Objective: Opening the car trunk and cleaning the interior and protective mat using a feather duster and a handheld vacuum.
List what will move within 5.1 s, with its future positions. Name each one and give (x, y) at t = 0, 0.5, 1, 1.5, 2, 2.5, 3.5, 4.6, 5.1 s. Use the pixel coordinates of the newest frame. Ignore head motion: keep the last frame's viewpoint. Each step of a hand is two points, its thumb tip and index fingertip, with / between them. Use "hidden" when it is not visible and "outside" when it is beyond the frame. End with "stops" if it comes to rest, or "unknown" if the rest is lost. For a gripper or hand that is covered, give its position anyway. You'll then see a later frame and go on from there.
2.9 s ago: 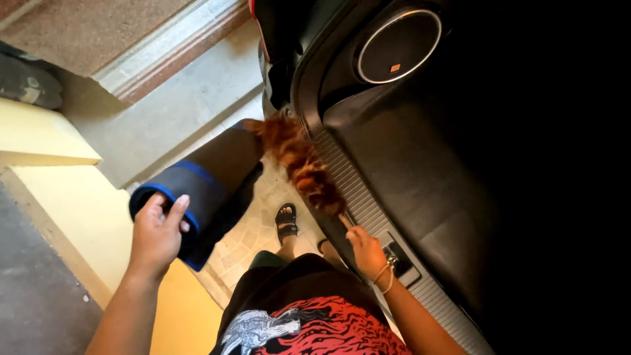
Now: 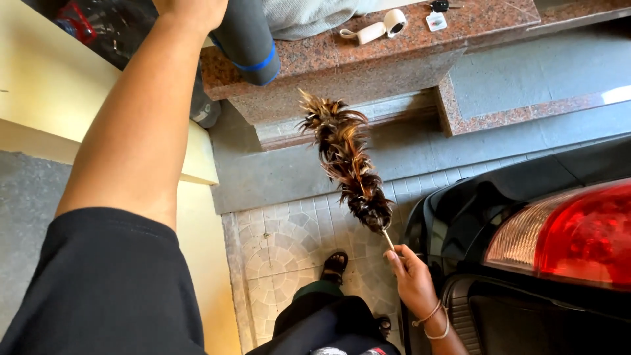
brown feather duster: (351, 173) (355, 157) outside (519, 334) outside outside outside outside outside
black trunk liner mat: (552, 330) (552, 330) (552, 330) (552, 330) (552, 330) outside outside outside outside
right hand: (390, 255)/(385, 256) (393, 245)/(388, 250) outside outside outside outside outside outside outside

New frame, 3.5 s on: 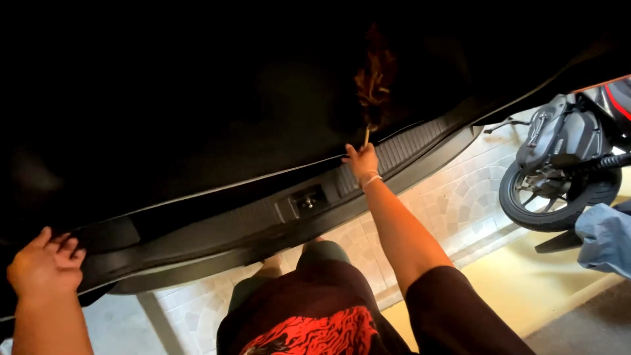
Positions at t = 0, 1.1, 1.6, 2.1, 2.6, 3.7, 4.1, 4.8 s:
brown feather duster: (374, 87) (400, 63) (383, 142) (386, 189) (422, 252) (402, 176) (319, 155) (279, 96)
black trunk liner mat: (266, 99) (275, 110) (271, 169) (282, 176) (269, 176) stops
left hand: (43, 229)/(53, 225) (76, 276)/(72, 280) (119, 312)/(117, 310) (150, 319)/(154, 323) (193, 309)/(186, 304) (259, 280)/(252, 270) (256, 292)/(249, 283) (261, 345)/(251, 339)
right hand: (349, 140)/(358, 148) (367, 146)/(376, 149) (364, 227)/(372, 233) (374, 256)/(375, 263) (389, 264)/(393, 262) (380, 246)/(379, 244) (370, 226)/(366, 222) (318, 148)/(321, 147)

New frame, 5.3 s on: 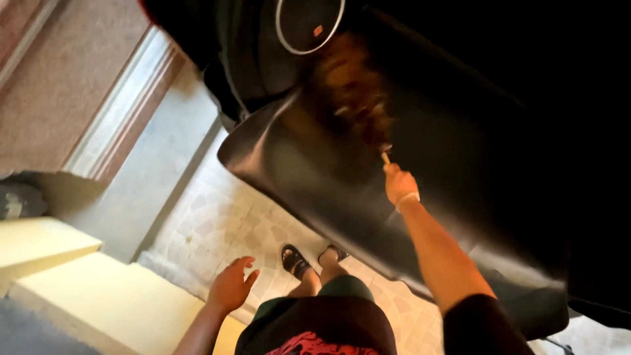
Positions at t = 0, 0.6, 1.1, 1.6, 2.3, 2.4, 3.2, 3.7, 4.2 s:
brown feather duster: (357, 99) (332, 136) (358, 143) (371, 106) (335, 147) (400, 79) (357, 209) (361, 222) (337, 240)
left hand: (256, 276)/(251, 264) (239, 288)/(234, 277) (240, 289)/(236, 278) (272, 265)/(266, 254) (321, 236)/(313, 228) (324, 235)/(316, 227) (354, 220)/(347, 209) (359, 229)/(354, 216) (319, 259)/(315, 245)
right hand: (380, 180)/(384, 180) (344, 218)/(349, 218) (345, 220)/(343, 219) (399, 185)/(400, 185) (416, 158)/(413, 157) (439, 153)/(439, 157) (434, 237)/(428, 236) (436, 256)/(431, 251) (408, 278)/(408, 277)

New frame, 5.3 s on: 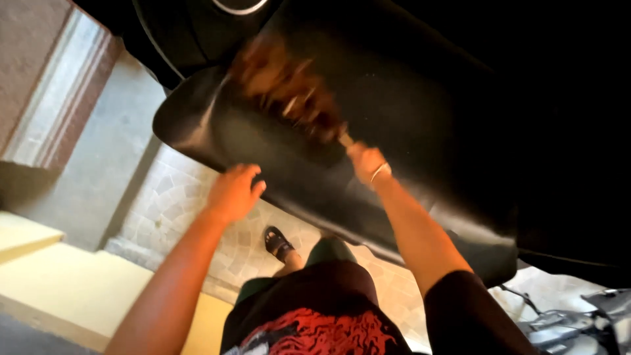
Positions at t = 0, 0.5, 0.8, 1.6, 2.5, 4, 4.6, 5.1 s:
brown feather duster: (294, 95) (279, 91) (269, 96) (244, 181) (300, 180) (463, 161) (500, 154) (453, 273)
left hand: (262, 185)/(256, 171) (258, 161)/(250, 145) (249, 162)/(240, 147) (247, 196)/(240, 184) (261, 221)/(259, 204) (358, 212)/(361, 195) (373, 185)/(374, 169) (365, 195)/(373, 181)
right hand: (354, 152)/(357, 153) (337, 136)/(335, 135) (341, 155)/(341, 152) (306, 200)/(307, 196) (345, 236)/(346, 236) (419, 198)/(411, 200) (440, 175)/(434, 177) (393, 271)/(389, 272)

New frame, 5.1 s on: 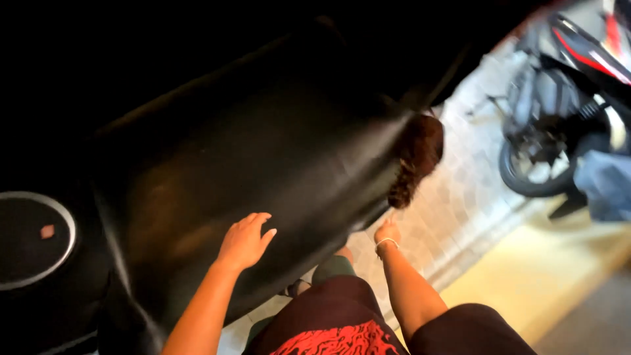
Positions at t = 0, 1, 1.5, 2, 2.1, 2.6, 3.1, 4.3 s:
brown feather duster: (414, 166) (301, 183) (205, 256) outside outside outside outside outside
left hand: (273, 233)/(268, 218) (262, 259)/(257, 243) (236, 300)/(225, 291) outside outside outside outside outside
right hand: (385, 216)/(386, 218) (341, 236)/(341, 236) (301, 244)/(297, 241) (242, 315)/(258, 302) (232, 332)/(253, 323) outside outside outside

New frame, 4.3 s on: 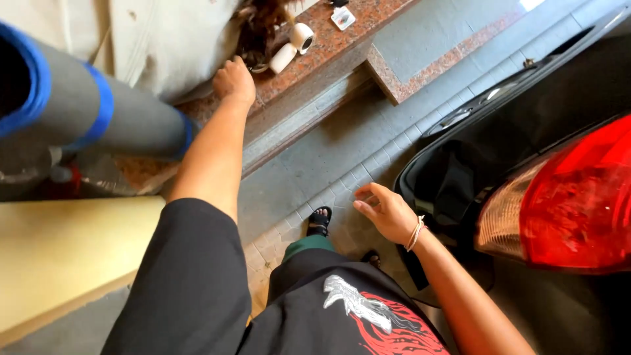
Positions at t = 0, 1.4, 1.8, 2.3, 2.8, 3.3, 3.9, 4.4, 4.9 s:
brown feather duster: (261, 25) (294, 16) (294, 16) (294, 16) (294, 16) (294, 16) (294, 16) hidden hidden
small white handheld vacuum: (293, 46) (305, 48) (284, 41) (369, 142) (429, 197) (454, 232) (501, 288) (530, 345) (521, 350)
left hand: (241, 64)/(241, 67) (303, 70)/(288, 63) (288, 65)/(276, 53) (361, 158)/(354, 137) (410, 210)/(416, 190) (430, 242)/(441, 224) (466, 305)/(492, 279) (475, 342)/(486, 323) (448, 319)/(457, 299)
right hand: (357, 204)/(359, 195) (355, 197)/(357, 190) (358, 195)/(358, 189) (361, 202)/(361, 197) (405, 204)/(414, 193) (425, 234)/(438, 223) (463, 280)/(478, 275) (512, 341)/(525, 353) (503, 354)/outside

